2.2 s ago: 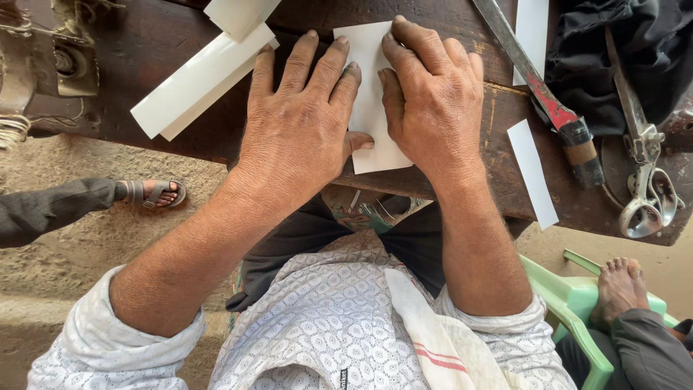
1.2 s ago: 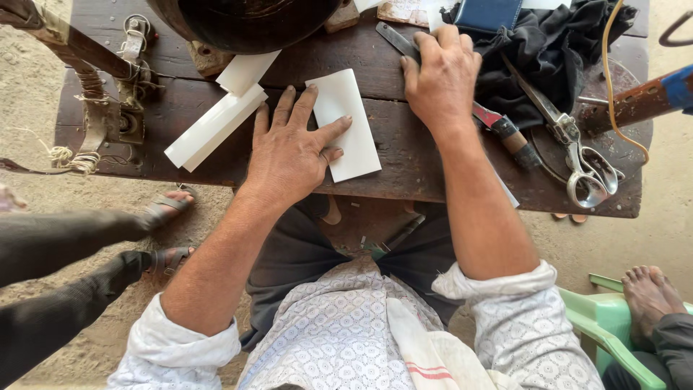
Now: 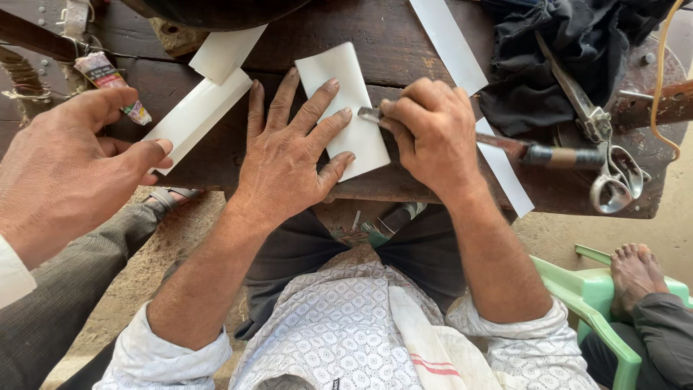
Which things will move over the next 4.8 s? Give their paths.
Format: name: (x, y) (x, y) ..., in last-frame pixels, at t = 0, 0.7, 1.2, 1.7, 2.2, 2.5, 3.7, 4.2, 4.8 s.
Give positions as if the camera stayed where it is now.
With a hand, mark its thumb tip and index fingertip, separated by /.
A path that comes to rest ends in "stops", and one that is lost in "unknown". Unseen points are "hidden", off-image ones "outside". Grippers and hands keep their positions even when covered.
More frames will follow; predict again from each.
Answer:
long knife with red and black taped handle: (485, 139) (476, 65) (501, 110) (490, 148) (505, 137) (479, 147) (487, 115) (508, 75) (431, 215)
folded white insulation sheet: (343, 110) (351, 97) (356, 91) (352, 94) (347, 90) (343, 109) (326, 114) (331, 126) (333, 151)
left hand: (353, 160)/(349, 121) (356, 146)/(356, 113) (347, 131)/(353, 32) (346, 112)/(355, 85) (338, 104)/(354, 84) (335, 103)/(348, 86) (311, 144)/(360, 119) (321, 152)/(363, 110) (337, 156)/(341, 132)
right hand: (381, 119)/(389, 112) (364, 4)/outside (394, 78)/(385, 71) (389, 143)/(379, 137) (397, 100)/(391, 100) (382, 129)/(381, 127) (513, 152)/(538, 125) (524, 113)/(548, 83) (463, 260)/(480, 236)

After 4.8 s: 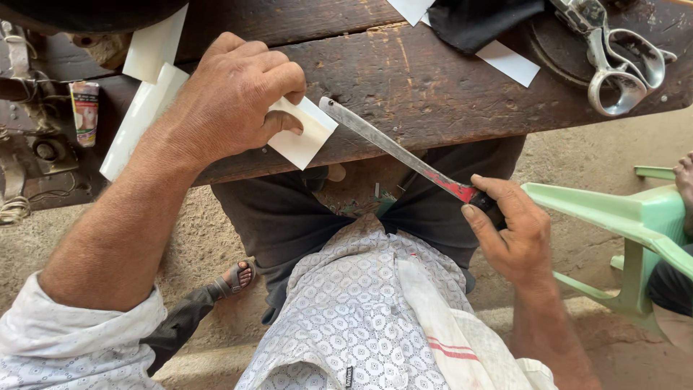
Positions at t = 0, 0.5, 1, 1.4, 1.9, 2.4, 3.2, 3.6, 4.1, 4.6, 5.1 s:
long knife with red and black taped handle: (420, 168) (454, 190) (466, 185) (450, 188) (306, 261) (466, 60) (430, 15) (433, 30) stops
folded white insulation sheet: (292, 125) (356, 122) (355, 126) (355, 128) (361, 122) (318, 68) (239, 102) (276, 83) (262, 75) (245, 79) (262, 70)
folded white insulation sheet: hidden hidden hidden hidden hidden (363, 110) (363, 110) (383, 20) (331, 12) outside outside
left hand: (300, 129)/(294, 102) (378, 112)/(364, 100) (356, 136)/(380, 113) (361, 140)/(379, 114) (367, 158)/(385, 101) (330, 97)/(298, 35) (238, 93)/(197, 52) (269, 81)/(209, 26) (245, 76)/(164, 8) (256, 72)/outside (280, 86)/(225, 19)
right hand: (464, 208)/(478, 178) (498, 215)/(488, 211) (512, 208)/(525, 208) (479, 204)/(495, 209) (349, 249)/(374, 243) (472, 129)/(506, 91) (422, 4)/outside (331, 103)/(297, 71) (328, 89)/(326, 69) outside (276, 48)/(274, 10)

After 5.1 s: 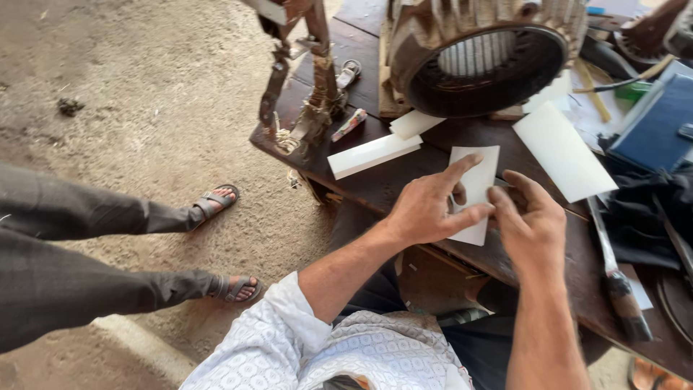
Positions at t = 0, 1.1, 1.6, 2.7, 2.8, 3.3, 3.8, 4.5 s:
long knife with red and black taped handle: (603, 244) (603, 244) (603, 244) (603, 244) (603, 244) (603, 244) (603, 244) (617, 269)
folded white insulation sheet: (472, 195) (475, 195) (473, 199) (466, 206) (466, 205) (463, 205) (473, 200) (478, 202)
left hand: (482, 212)/(475, 158) (459, 202)/(463, 174) (461, 223)/(468, 183) (459, 226)/(464, 184) (456, 225)/(461, 184) (454, 223)/(458, 185) (459, 221)/(461, 182) (455, 224)/(465, 197)
right hand: (495, 191)/(503, 172) (475, 188)/(483, 173) (480, 188)/(485, 164) (482, 194)/(483, 169) (483, 195)/(483, 170) (477, 196)/(481, 172) (478, 217)/(477, 207) (582, 231)/(602, 225)

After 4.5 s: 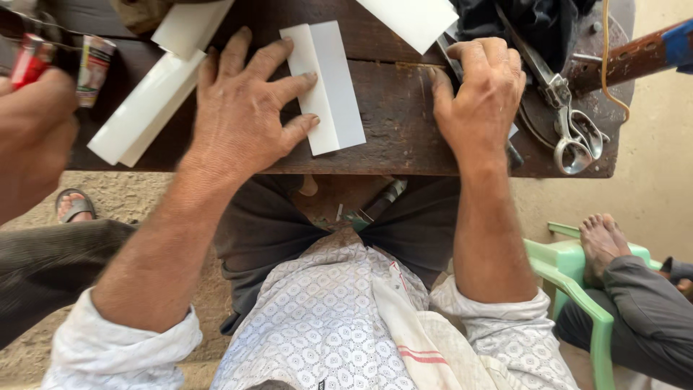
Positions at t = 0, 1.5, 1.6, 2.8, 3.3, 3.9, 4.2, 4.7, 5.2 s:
long knife with red and black taped handle: (476, 97) (434, 99) (431, 100) (426, 70) (428, 58) (427, 61) (443, 90) (448, 130) (461, 102)
folded white insulation sheet: (324, 87) (324, 88) (321, 88) (318, 81) (321, 82) (321, 86) (321, 87) (324, 89) (329, 127)
left hand: (312, 125)/(307, 87) (321, 126)/(306, 89) (320, 126)/(306, 90) (316, 124)/(299, 86) (313, 124)/(297, 79) (312, 124)/(293, 60) (312, 121)/(300, 62) (310, 114)/(309, 87) (328, 203)/(312, 122)
right hand: (436, 70)/(451, 55) (368, 86)/(363, 57) (335, 79)/(336, 57) (316, 52)/(327, 51) (321, 12)/(324, 10) (303, 9)/outside (327, 79)/(322, 75) (349, 151)/(337, 154) (357, 79)/(357, 77)

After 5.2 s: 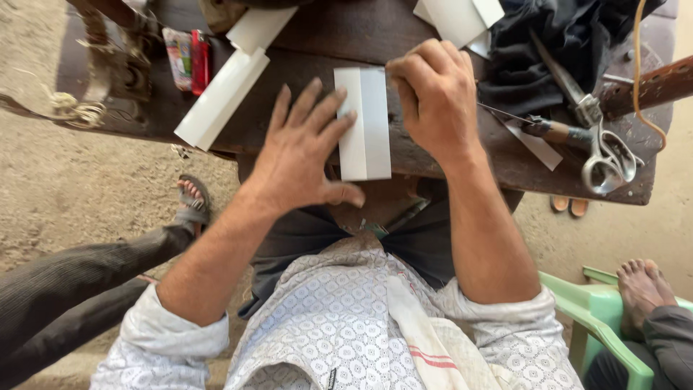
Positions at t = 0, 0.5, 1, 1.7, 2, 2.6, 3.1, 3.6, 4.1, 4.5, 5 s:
long knife with red and black taped handle: (493, 110) (479, 108) stops
folded white insulation sheet: (363, 122) (352, 115) (358, 106) (345, 90) (345, 90) (344, 93) (346, 102) (344, 103) (343, 105) (347, 100) (346, 94)
left hand: (354, 195)/(348, 116) (343, 135)/(335, 101) (359, 146)/(346, 104) (352, 115)/(340, 68) (354, 120)/(336, 72) (350, 124)/(334, 72) (346, 124)/(334, 79) (343, 124)/(331, 78) (341, 124)/(329, 80) (343, 122)/(325, 80) (350, 121)/(345, 92)
right hand: (394, 77)/(394, 74) (385, 123)/(371, 106) (369, 93)/(371, 66) (351, 89)/(344, 70) (351, 75)/(345, 52) (359, 80)/(341, 48) (356, 80)/(340, 52) (350, 81)/(334, 51) unknown

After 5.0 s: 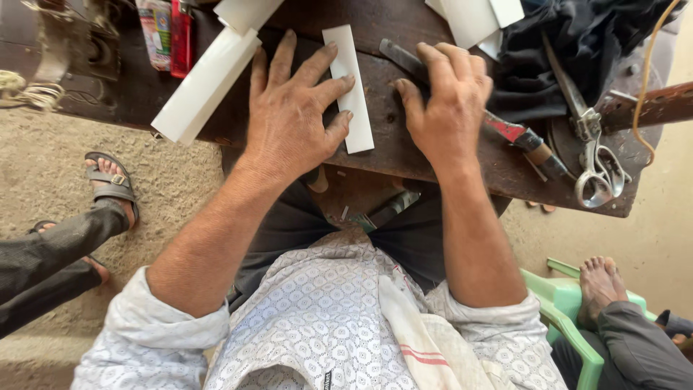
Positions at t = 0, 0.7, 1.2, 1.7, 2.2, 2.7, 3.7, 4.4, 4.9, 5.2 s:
long knife with red and black taped handle: (485, 117) (480, 134) (476, 108) (472, 67) (479, 124) (478, 149) (492, 111) stops
folded white insulation sheet: (349, 89) (352, 87) (347, 70) (350, 80) (356, 80) (358, 84) (336, 25) (324, 14) stops
folded white insulation sheet: (476, 17) (476, 17) (476, 17) (476, 17) (476, 17) (476, 17) outside (387, 121) (387, 109) (377, 81)
left hand: (352, 118)/(349, 87) (366, 126)/(355, 81) (359, 130)/(345, 83) (357, 131)/(346, 64) (349, 102)/(356, 76) (351, 100)/(358, 76) (347, 89)/(345, 68) (363, 131)/(367, 100) (373, 143)/(370, 102) (362, 125)/(362, 79)
right hand: (403, 82)/(417, 58) (386, 113)/(394, 106) (373, 79)/(385, 75) (377, 12)/(383, 4) (375, 109)/(373, 96) (384, 165)/(375, 155) outside (415, 73)/(408, 69) (403, 90)/(399, 69) (376, 89)/(378, 64)

